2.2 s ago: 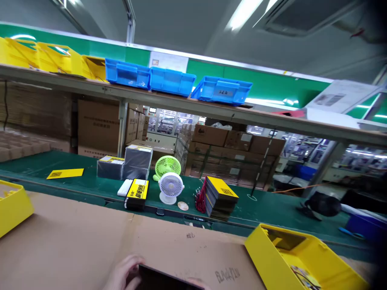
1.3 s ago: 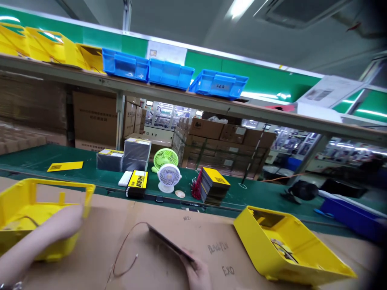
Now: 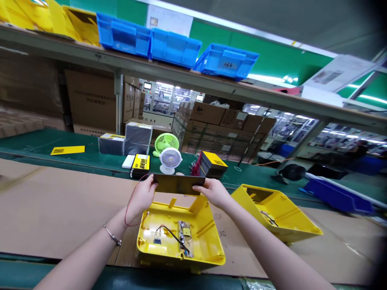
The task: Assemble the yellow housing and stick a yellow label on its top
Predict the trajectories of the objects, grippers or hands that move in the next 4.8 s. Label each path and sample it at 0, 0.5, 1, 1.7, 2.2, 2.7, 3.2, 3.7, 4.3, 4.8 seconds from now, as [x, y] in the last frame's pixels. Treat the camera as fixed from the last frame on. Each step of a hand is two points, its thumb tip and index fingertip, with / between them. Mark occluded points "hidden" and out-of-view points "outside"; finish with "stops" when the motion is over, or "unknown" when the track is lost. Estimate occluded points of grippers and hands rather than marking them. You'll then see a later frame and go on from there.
yellow plastic housing: [180, 234] [180, 234] [185, 232] [187, 230] [188, 231] [191, 233] [180, 210] stops
yellow QR code panel with wire: [178, 184] [174, 189] [170, 198] hidden hidden hidden [182, 196] [178, 197] [177, 202] [177, 201]
right hand: [194, 187]/[192, 186] [185, 192]/[180, 173] [178, 195]/[181, 195] [171, 213]/[161, 211] [180, 206]/[179, 207] [207, 194]/[205, 196] [201, 208]/[201, 199] [191, 186]/[190, 182] stops

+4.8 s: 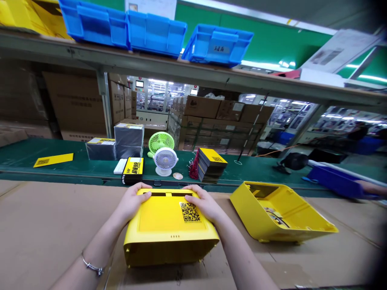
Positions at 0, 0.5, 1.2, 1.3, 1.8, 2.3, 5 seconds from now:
yellow plastic housing: [171, 227] [171, 227] [170, 228] [170, 229] [191, 238] [170, 240] [170, 240]
yellow label with black lettering: [134, 166] [134, 166] [126, 173] [116, 171] [156, 265] outside [204, 220]
left hand: [154, 192]/[152, 189] [153, 186]/[150, 192] [119, 183]/[123, 181] [114, 177]/[115, 175] [141, 214]/[142, 195] [181, 289]/[191, 270] unknown
right hand: [187, 196]/[184, 191] [185, 191]/[184, 193] [185, 194]/[184, 194] [185, 193]/[184, 193] [199, 198]/[195, 193] [191, 250]/[192, 253] [219, 256]/[219, 229]

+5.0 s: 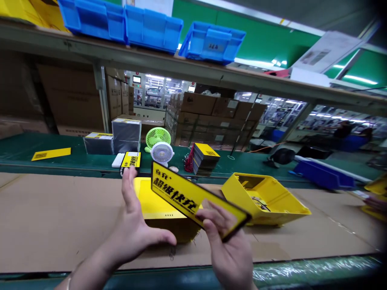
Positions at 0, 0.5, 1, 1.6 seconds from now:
yellow label with black lettering: [195, 201] [168, 195] stops
right hand: [204, 223]/[205, 203] [192, 207]/[190, 192] [196, 208]/[192, 195] [184, 177]/[181, 177]

